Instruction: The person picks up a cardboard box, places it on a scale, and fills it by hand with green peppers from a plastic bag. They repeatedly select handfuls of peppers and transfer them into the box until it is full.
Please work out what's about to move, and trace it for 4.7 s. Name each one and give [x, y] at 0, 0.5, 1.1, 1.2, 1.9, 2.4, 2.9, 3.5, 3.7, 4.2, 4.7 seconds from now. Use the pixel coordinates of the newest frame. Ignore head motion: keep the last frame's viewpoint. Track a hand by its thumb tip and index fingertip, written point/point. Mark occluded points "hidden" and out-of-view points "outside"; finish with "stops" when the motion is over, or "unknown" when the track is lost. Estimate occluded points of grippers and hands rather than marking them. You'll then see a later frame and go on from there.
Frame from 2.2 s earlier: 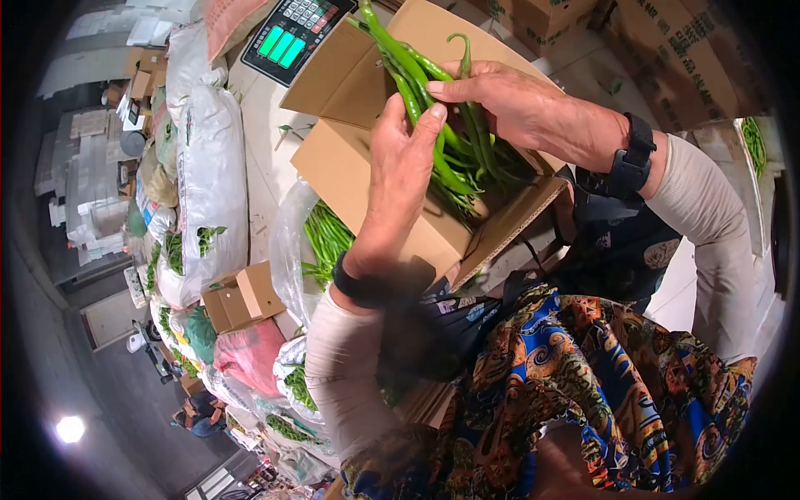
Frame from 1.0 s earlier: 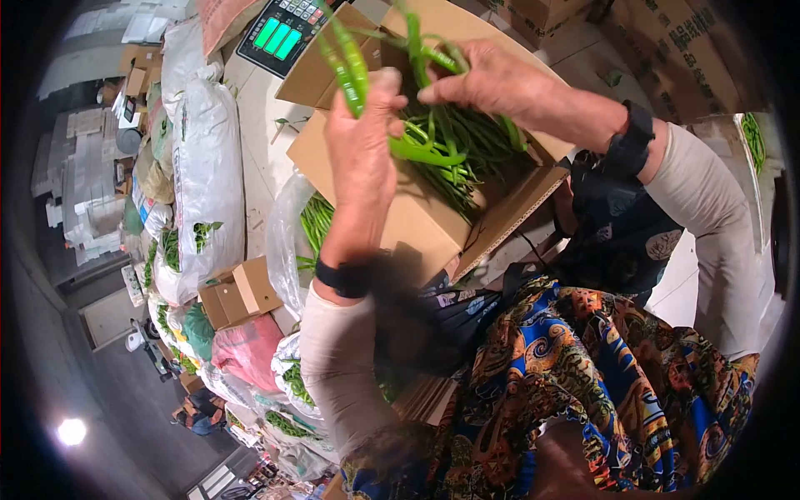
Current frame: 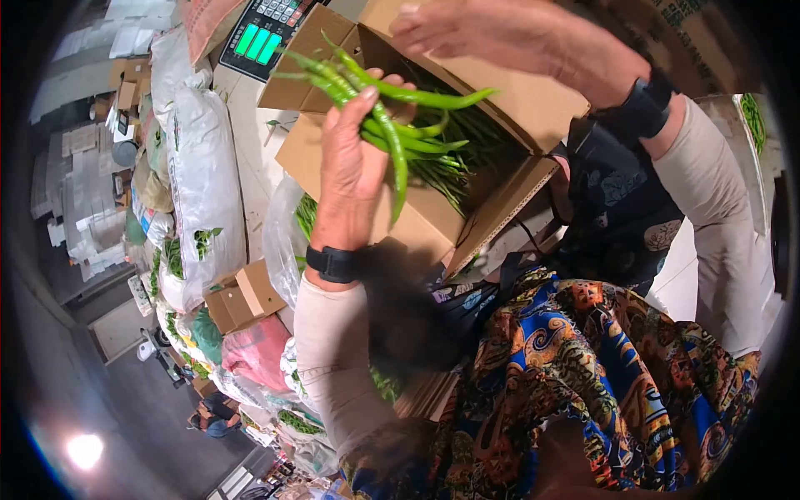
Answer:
bunch of long green peppers: [381, 110] [388, 133] [417, 141] [417, 143] [417, 143] hidden hidden hidden hidden hidden hidden
bunch of long green peppers: hidden hidden hidden hidden hidden hidden hidden hidden hidden [331, 219] [317, 241]
left hand: [371, 89]/[377, 74] [378, 106]/[376, 96] [386, 120]/[381, 113] [372, 117]/[373, 107] [326, 279]/[327, 270] [332, 276]/[328, 274] [362, 287]/[355, 285] [310, 247]/[302, 237] [318, 214]/[305, 213] [323, 205]/[317, 211] [319, 236]/[296, 230]
right hand: [413, 15]/[398, 40] [437, 63]/[436, 65] [448, 49]/[449, 62] [448, 60]/[451, 71] [414, 116]/[428, 105] [406, 112]/[422, 97] [398, 121]/[418, 104] [390, 130]/[415, 107] [396, 126]/[420, 110] [395, 133]/[416, 119] [396, 137]/[407, 125]

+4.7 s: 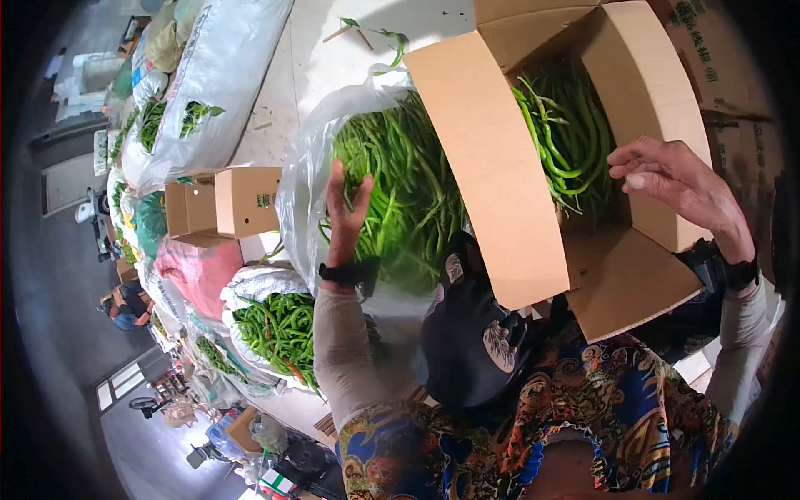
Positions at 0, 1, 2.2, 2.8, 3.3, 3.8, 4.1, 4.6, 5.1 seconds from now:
bunch of long green peppers: [362, 187] [285, 238] [769, 236] [773, 230] hidden hidden hidden hidden [775, 195]
thin green pepper: hidden hidden hidden hidden [667, 239] [637, 170] [597, 158] hidden hidden
left hand: [367, 182]/[342, 162] [240, 221]/[228, 210] unknown
right hand: [632, 178]/[620, 161] [671, 218]/[650, 185] unknown

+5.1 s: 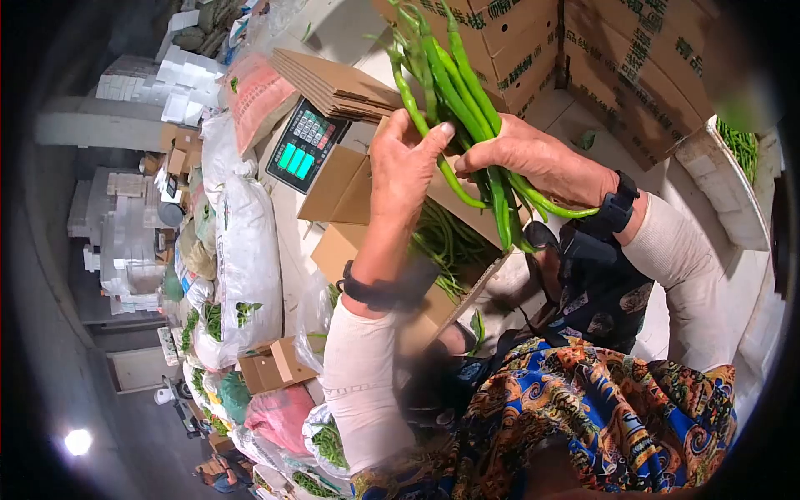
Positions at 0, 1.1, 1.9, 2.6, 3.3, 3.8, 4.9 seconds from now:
bunch of long green peppers: [478, 125] [499, 150] [497, 143] [489, 172] [468, 181] [462, 183] [489, 169]
few long green peppers: [422, 127] [361, 227] [392, 163] [385, 246] hidden hidden hidden
few long green peppers: hidden hidden hidden hidden hidden [431, 184] [390, 220]
left hand: [448, 126]/[435, 118] [363, 213]/[366, 210] [385, 146]/[385, 141] [379, 231]/[378, 237] [427, 152]/[430, 156] [406, 153]/[411, 148] [374, 194]/[379, 195]
right hand: [468, 155]/[459, 153] [479, 135]/[467, 134] [477, 139]/[461, 137] [463, 152]/[459, 157] [449, 175]/[441, 188] [455, 182]/[440, 178] [461, 136]/[445, 148]

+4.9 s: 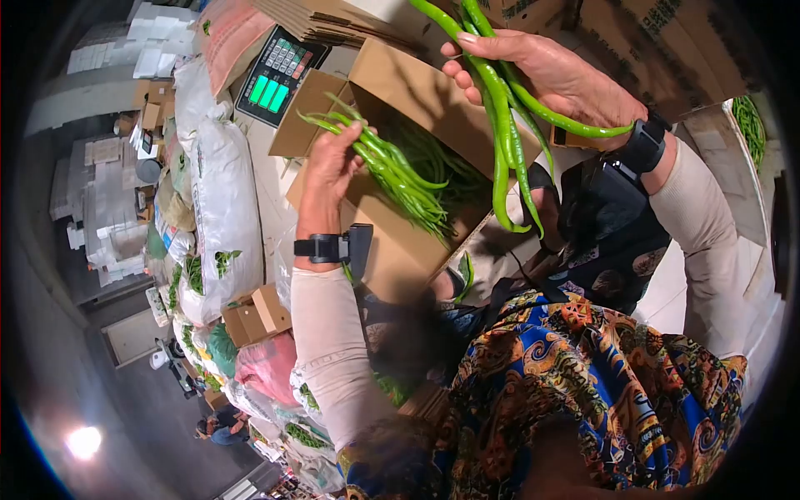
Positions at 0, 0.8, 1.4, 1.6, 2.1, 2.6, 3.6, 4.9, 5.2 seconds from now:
bunch of long green peppers: [502, 87] [505, 87] [523, 77] [549, 95] [532, 11] [520, 26] [493, 60] [410, 114] [360, 136]
long curved green pepper: hidden [502, 121] [433, 11] [591, 31] [679, 107] hidden hidden hidden hidden
left hand: [354, 120]/[360, 122] [498, 113]/[490, 117] [460, 75]/[456, 61] [590, 57]/[584, 57] [672, 137]/[664, 141] unknown
right hand: [468, 43]/[446, 59] [473, 47]/[474, 69] [493, 26]/[491, 44] [514, 31]/[489, 48] [529, 74]/[492, 33] [644, 31]/[617, 7] [496, 25]/[462, 7] [421, 59]/[398, 74] outside/[445, 39]

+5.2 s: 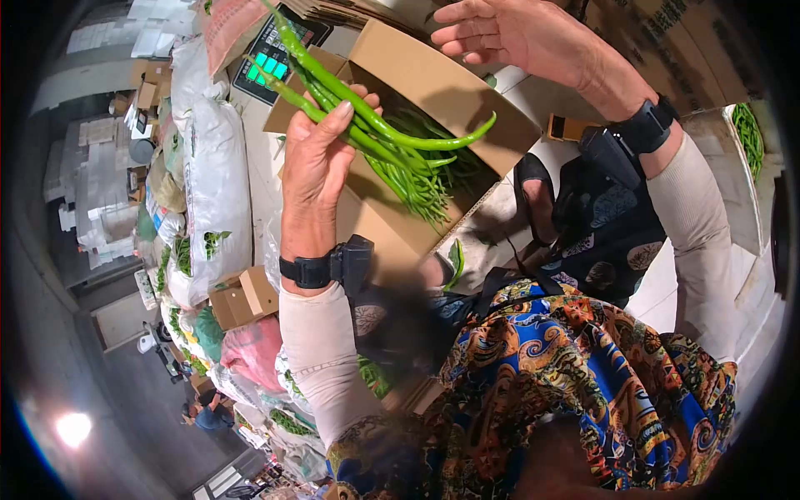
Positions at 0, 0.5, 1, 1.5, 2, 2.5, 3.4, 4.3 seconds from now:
bunch of long green peppers: [356, 115] [391, 152] [395, 160] [395, 160] [395, 160] [395, 160] [395, 160] hidden
bunch of long green peppers: hidden hidden hidden hidden [331, 221] [333, 218] [294, 247] [275, 186]
left hand: [347, 107]/[344, 87] [393, 138]/[391, 132] [293, 162]/[299, 154] [331, 269]/[333, 268] [339, 209]/[329, 222] [339, 208]/[327, 215] [302, 247]/[289, 239] [272, 159]/[265, 131]
right hand: outside/[450, 22] [461, 39]/[444, 61] [435, 74]/[431, 92] [385, 133]/[395, 139] [370, 140]/[385, 140] [359, 159]/[372, 160] [350, 181]/[366, 180] [326, 161]/[340, 144]

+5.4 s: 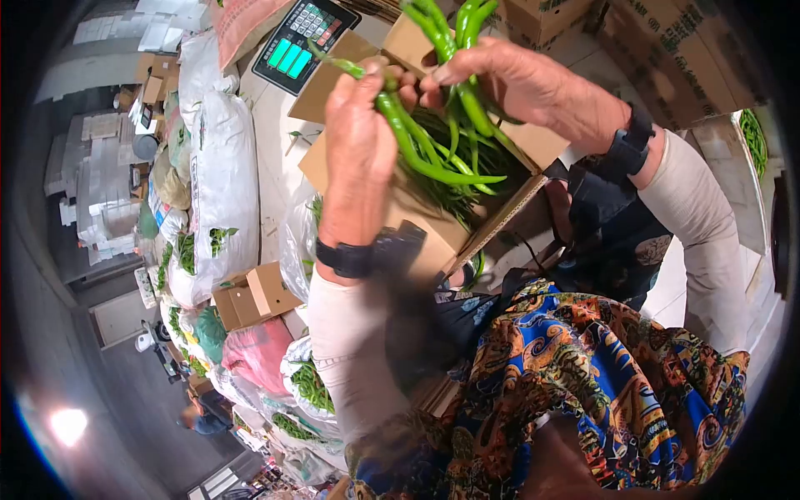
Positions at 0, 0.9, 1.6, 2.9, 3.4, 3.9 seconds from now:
bunch of long green peppers: [444, 87] [481, 45] [450, 64] [472, 53] [502, 41] [438, 87]
few long green peppers: hidden hidden hidden [396, 110] [383, 151] hidden
left hand: [372, 65]/[384, 63] [373, 79]/[378, 83] [467, 68]/[430, 64] [403, 92]/[397, 79] [382, 130]/[376, 118] [408, 74]/[416, 79]
right hand: [452, 69]/[436, 72] [479, 61]/[446, 44] [452, 123]/[467, 80] [487, 73]/[475, 60] [486, 43]/[477, 43] [443, 98]/[431, 98]

